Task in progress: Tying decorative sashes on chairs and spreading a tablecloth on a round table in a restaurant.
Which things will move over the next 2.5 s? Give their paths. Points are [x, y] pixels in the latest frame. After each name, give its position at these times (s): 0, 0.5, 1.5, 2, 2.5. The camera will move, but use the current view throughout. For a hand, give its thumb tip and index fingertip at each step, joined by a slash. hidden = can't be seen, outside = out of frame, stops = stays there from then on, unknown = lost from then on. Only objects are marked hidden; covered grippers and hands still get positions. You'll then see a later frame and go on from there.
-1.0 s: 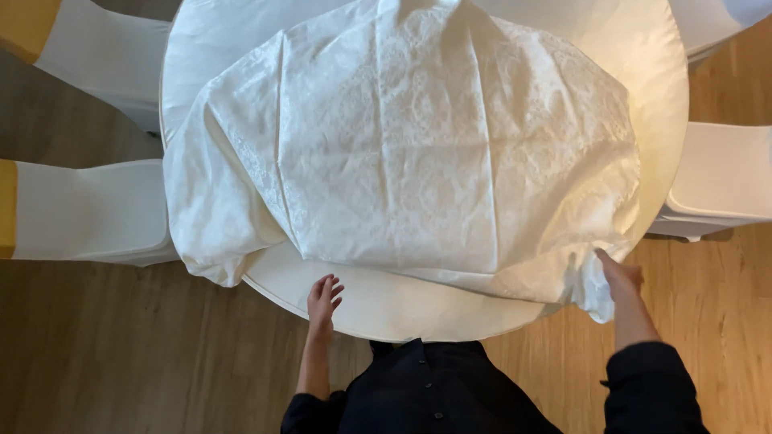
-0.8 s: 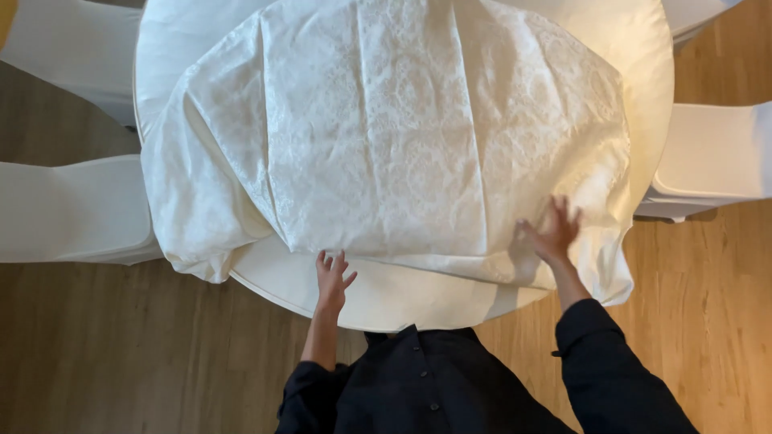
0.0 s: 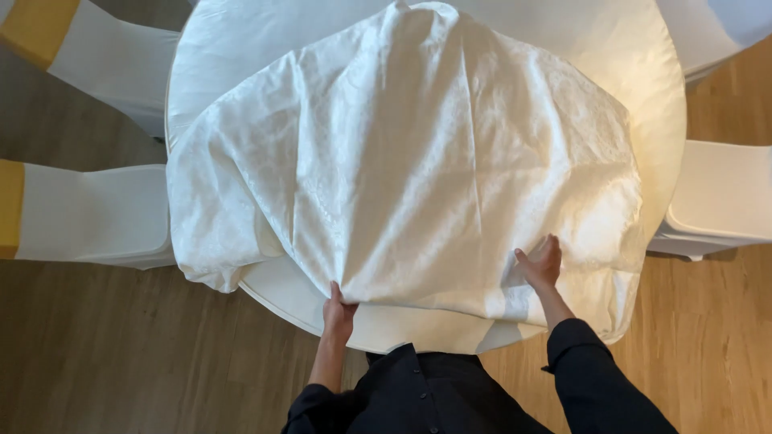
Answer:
white damask tablecloth: [404, 175] [389, 191] [390, 222] [400, 222] hidden
left hand: [332, 276]/[340, 285] [341, 301]/[336, 309] [324, 268]/[296, 258] [346, 323]/[375, 329] [273, 316]/[281, 304]
right hand: [514, 256]/[541, 241] [464, 298]/[464, 293] [404, 361]/[410, 344] [422, 355]/[418, 349] unknown

